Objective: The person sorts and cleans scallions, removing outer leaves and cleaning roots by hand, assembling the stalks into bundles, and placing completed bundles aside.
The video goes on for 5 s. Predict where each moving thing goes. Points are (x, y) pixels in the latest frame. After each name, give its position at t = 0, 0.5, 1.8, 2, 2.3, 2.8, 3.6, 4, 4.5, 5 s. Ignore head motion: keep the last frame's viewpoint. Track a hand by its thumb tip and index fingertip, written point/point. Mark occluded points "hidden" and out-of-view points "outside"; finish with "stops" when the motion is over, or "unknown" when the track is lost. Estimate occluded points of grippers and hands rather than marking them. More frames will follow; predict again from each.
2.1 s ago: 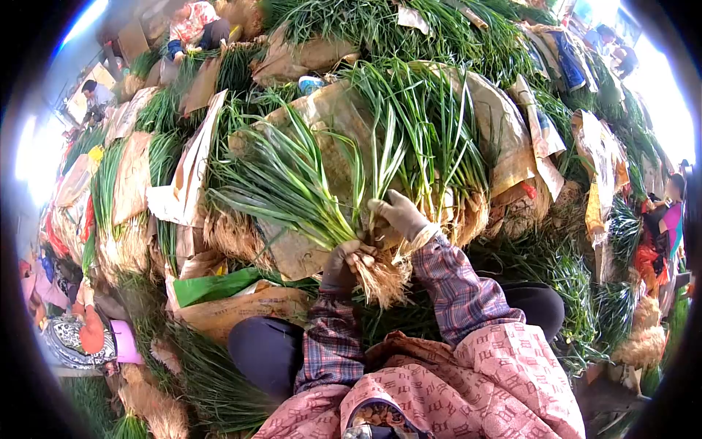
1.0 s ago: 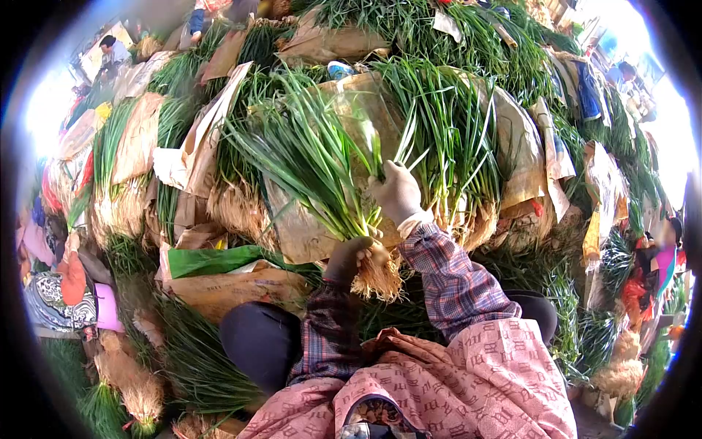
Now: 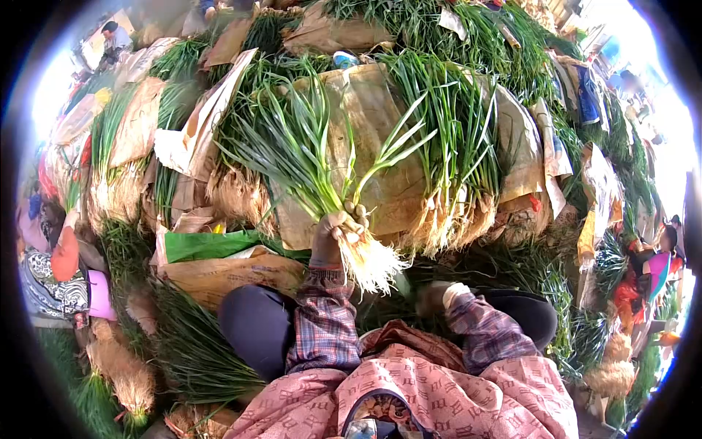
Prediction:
bundle of scallions: (320, 192) (331, 196) (348, 192) (352, 188) (352, 188) (344, 193) (343, 197) (336, 195) (337, 191) (328, 197)
single scallion: (371, 173) (382, 176) (404, 169) (401, 164) hidden hidden hidden hidden hidden hidden
left hand: (342, 218)/(354, 212) (335, 227)/(351, 206) (376, 212)/(387, 212) (381, 210)/(394, 201) (378, 204)/(391, 209) (362, 216)/(376, 217) (362, 222)/(371, 229) (360, 225)/(373, 226) (368, 225)/(376, 227) (355, 229)/(358, 232)
right hand: (422, 240)/(421, 233) (389, 214)/(378, 214) (458, 167)/(453, 163) (435, 177)/(444, 179) (400, 180)/(410, 181) (395, 173)/(394, 176) (402, 169)/(401, 165) (474, 140)/(465, 137) (376, 138)/(385, 130) (484, 101)/(490, 103)

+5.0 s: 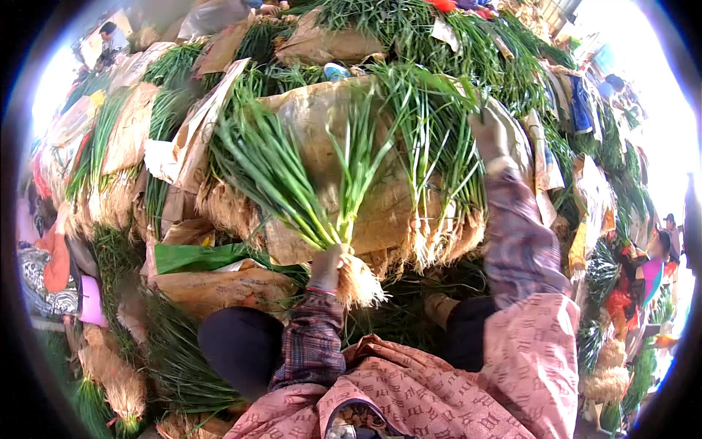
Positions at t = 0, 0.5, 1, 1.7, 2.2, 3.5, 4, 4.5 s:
bundle of scallions: (315, 214) (330, 207) (330, 209) (323, 206) (317, 213) (343, 200) (335, 205) (339, 208)
single scallion: (417, 181) (417, 181) (387, 181) (362, 175) (355, 186) hidden hidden hidden
left hand: (342, 246)/(345, 249) (354, 236)/(370, 221) (355, 237)/(368, 243) (339, 244)/(351, 237) (336, 240)/(349, 238) (357, 239)/(366, 227) (357, 237)/(372, 222) (362, 246)/(373, 240)
right hand: (475, 116)/(481, 119) (463, 225)/(470, 226) (389, 214)/(397, 223) (369, 168)/(357, 170) (411, 174)/(404, 183) (406, 194)/(400, 198) (418, 194)/(428, 190) (387, 211)/(385, 215)

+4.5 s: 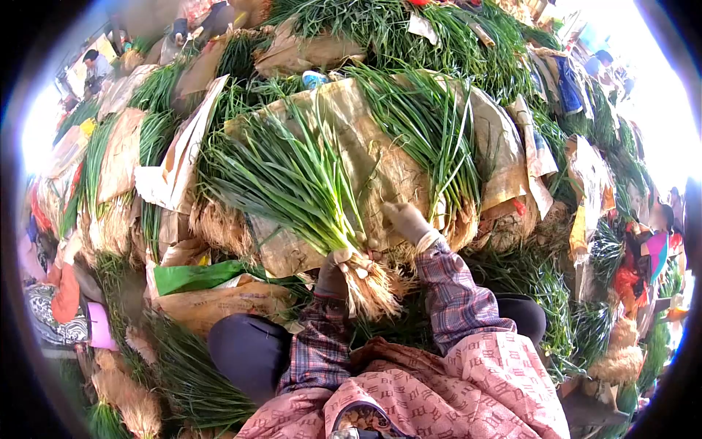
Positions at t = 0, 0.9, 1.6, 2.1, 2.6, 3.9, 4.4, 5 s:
bundle of scallions: (320, 219) (357, 223) (311, 218) (338, 222) (333, 225) (286, 224) (309, 216) (302, 226)
loose scallions: (439, 151) (439, 151) (439, 151) (439, 151) (439, 151) (439, 151) (437, 146) (411, 182)
single scallion: hidden hidden (439, 188) (385, 182) (367, 181) (308, 178) hidden hidden
left hand: (347, 255)/(358, 248) (366, 268)/(391, 250) (316, 249)/(347, 220) (361, 253)/(374, 245) (334, 260)/(357, 263) (303, 275)/(320, 225) (322, 252)/(347, 222) (313, 256)/(335, 227)
right hand: (371, 217)/(371, 221) (461, 191)/(454, 195) (432, 199)/(446, 202) (389, 205)/(383, 208) (368, 194)/(372, 190) (391, 226)/(388, 214) (451, 205)/(460, 187) (418, 201)/(428, 180)

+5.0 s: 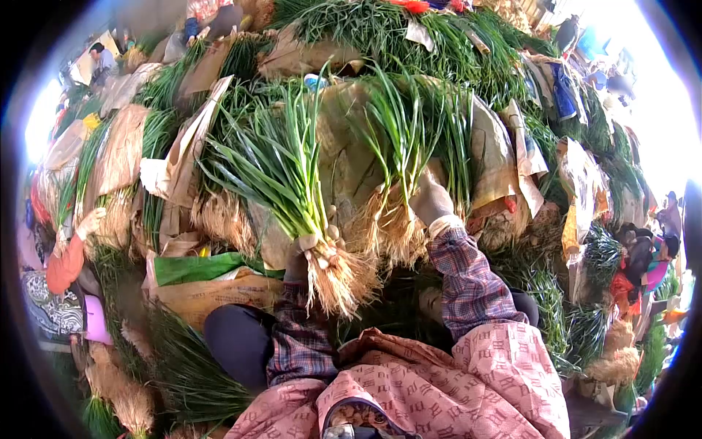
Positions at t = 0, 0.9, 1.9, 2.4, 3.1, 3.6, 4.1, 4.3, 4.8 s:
bundle of scallions: (304, 211) (307, 218) (321, 220) (294, 215) (328, 202) stops
loose scallions: (406, 176) (414, 159) stops
left hand: (313, 238)/(334, 213) (317, 250)/(337, 233) (333, 257)/(344, 256) (310, 249)/(330, 229) (345, 232)/(355, 229) (343, 233)/(341, 245) (343, 231)/(357, 239) (348, 230)/(360, 239) (339, 232)/(359, 221)
right hand: (412, 194)/(422, 175) (351, 182)/(338, 186) (361, 174)/(358, 174) (405, 248)/(403, 242) (391, 189)/(399, 194) (373, 196)/(383, 200) (397, 171)/(389, 184) (373, 175)/(368, 183) (406, 191)/(408, 191)

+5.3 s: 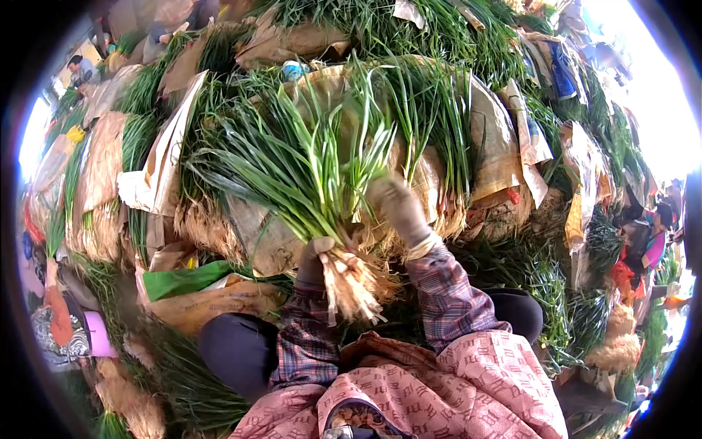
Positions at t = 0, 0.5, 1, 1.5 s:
bundle of scallions: (313, 214) (304, 219) (276, 223) (291, 212)
loose scallions: (428, 148) (428, 148) (428, 148) (425, 122)
left hand: (326, 243)/(355, 248) (297, 245)/(323, 224) (284, 247)/(304, 228) (291, 236)/(308, 230)
right hand: (381, 180)/(372, 194) (342, 197)/(348, 201) (388, 248)/(391, 238) (403, 148)/(400, 154)

